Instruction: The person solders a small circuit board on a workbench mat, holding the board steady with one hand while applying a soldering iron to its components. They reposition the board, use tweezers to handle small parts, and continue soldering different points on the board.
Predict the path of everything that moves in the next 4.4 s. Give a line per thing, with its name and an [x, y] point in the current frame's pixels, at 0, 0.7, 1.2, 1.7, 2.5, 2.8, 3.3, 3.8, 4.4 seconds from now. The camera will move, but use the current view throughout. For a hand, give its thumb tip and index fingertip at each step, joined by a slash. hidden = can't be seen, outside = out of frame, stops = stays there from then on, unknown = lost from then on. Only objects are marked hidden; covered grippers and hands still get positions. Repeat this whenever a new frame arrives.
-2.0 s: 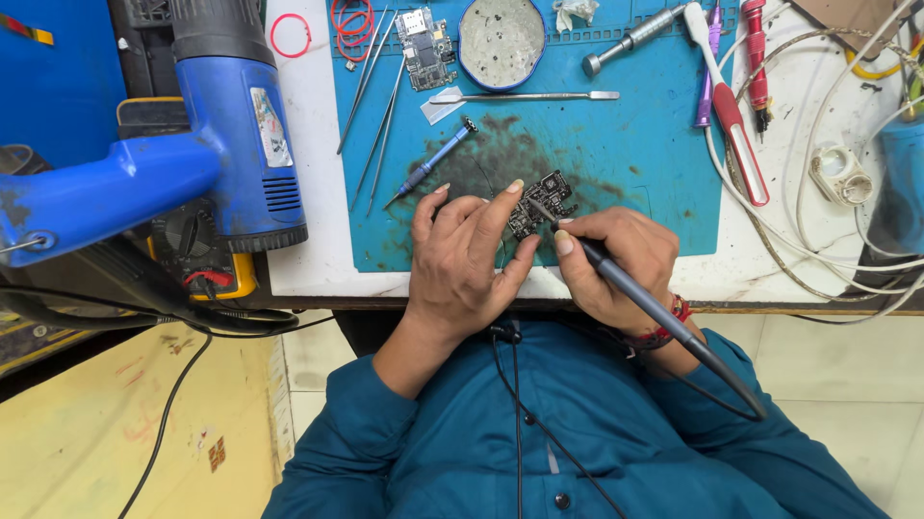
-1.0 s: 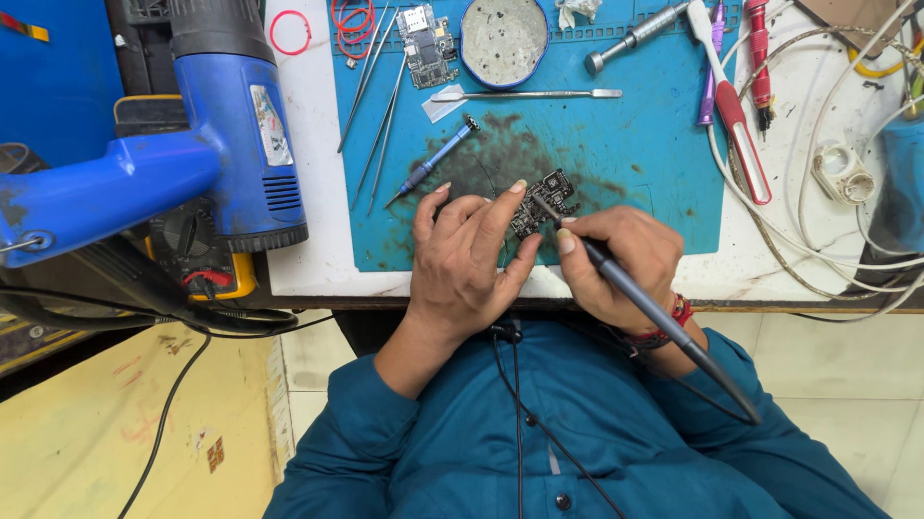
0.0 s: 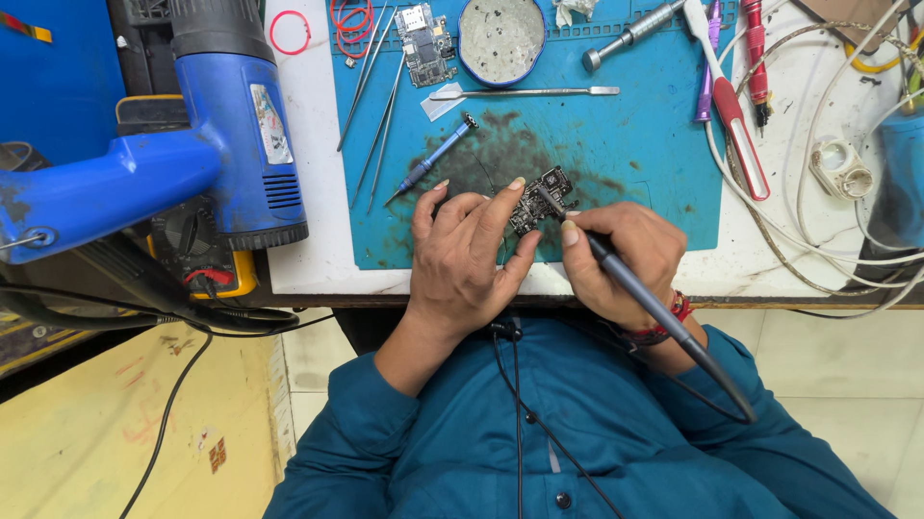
grey-blue soldering iron: [635, 288] [635, 291] [635, 288] [635, 289] [635, 291] [622, 277] [678, 268] [662, 284] [650, 281]
right hand: [568, 222]/[578, 219] [567, 228]/[579, 226] [568, 226]/[579, 223] [571, 229]/[580, 225] [571, 229]/[583, 227] [567, 217]/[597, 204] [604, 219]/[616, 209] [581, 227]/[589, 230] [567, 226]/[579, 223]

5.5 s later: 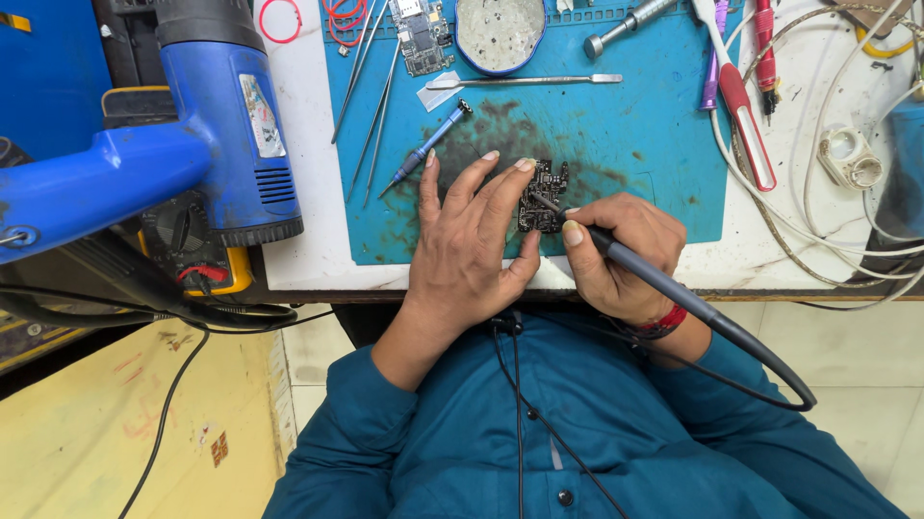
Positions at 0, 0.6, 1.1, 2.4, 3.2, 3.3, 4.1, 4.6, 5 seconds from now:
right hand: [567, 218]/[578, 215] [573, 217]/[583, 217] [572, 218]/[582, 218] [586, 220]/[596, 220] [569, 227]/[582, 226] stops

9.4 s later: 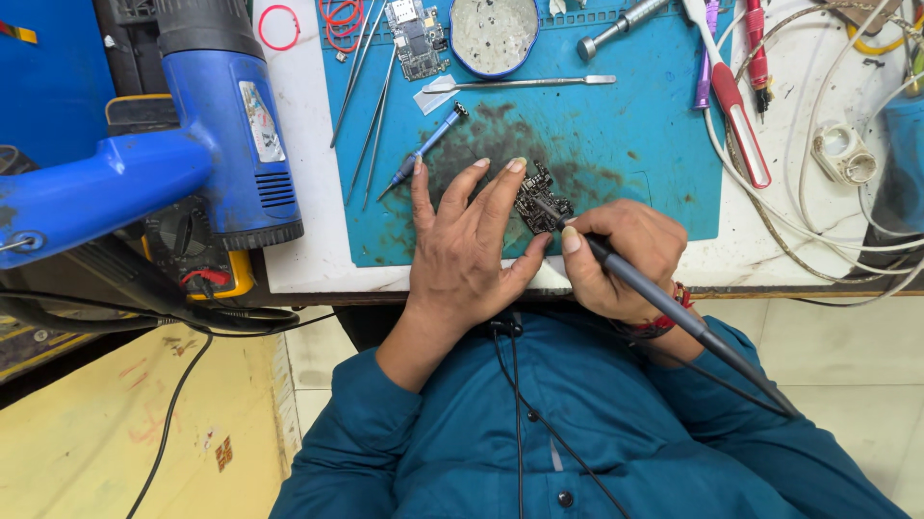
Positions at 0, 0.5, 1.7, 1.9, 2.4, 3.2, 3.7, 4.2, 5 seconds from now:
small black circuit board: [540, 199] [541, 199] [542, 210] [529, 209] [520, 192] stops
grey-blue soldering iron: [642, 285] [638, 288] [684, 257] [682, 257] [632, 280] [631, 290] [632, 289] stops
left hand: [543, 238]/[515, 161] [542, 237]/[515, 160] [515, 240]/[529, 172] [517, 229]/[515, 175] [516, 220]/[493, 167] stops
right hand: [568, 225]/[578, 228] [566, 228]/[577, 230] [625, 208]/[631, 200] [624, 208]/[629, 200] [566, 227]/[584, 219] [558, 234]/[574, 230] stops

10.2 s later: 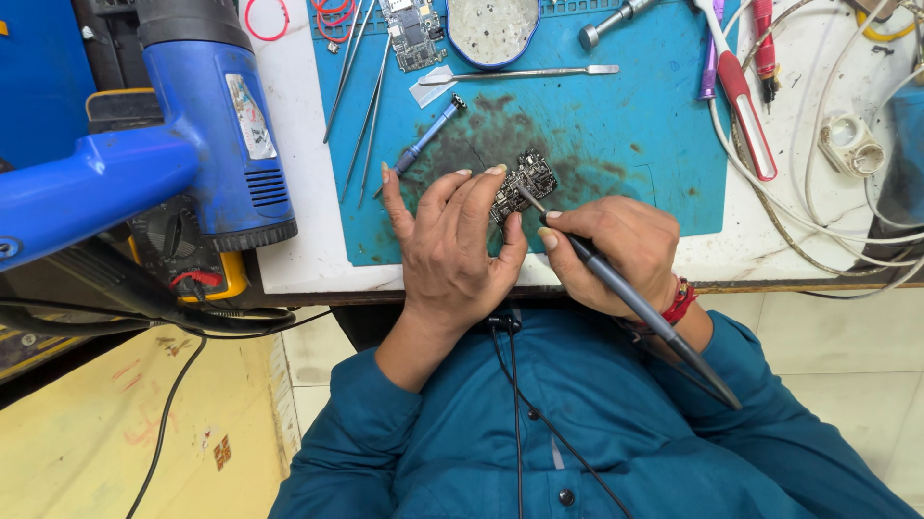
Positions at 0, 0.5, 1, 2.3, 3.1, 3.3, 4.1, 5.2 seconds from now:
grey-blue soldering iron: [618, 285] [631, 265] [631, 280] [629, 281] stops
right hand: [545, 228]/[555, 219] [553, 223]/[579, 200] [537, 237]/[561, 214] stops

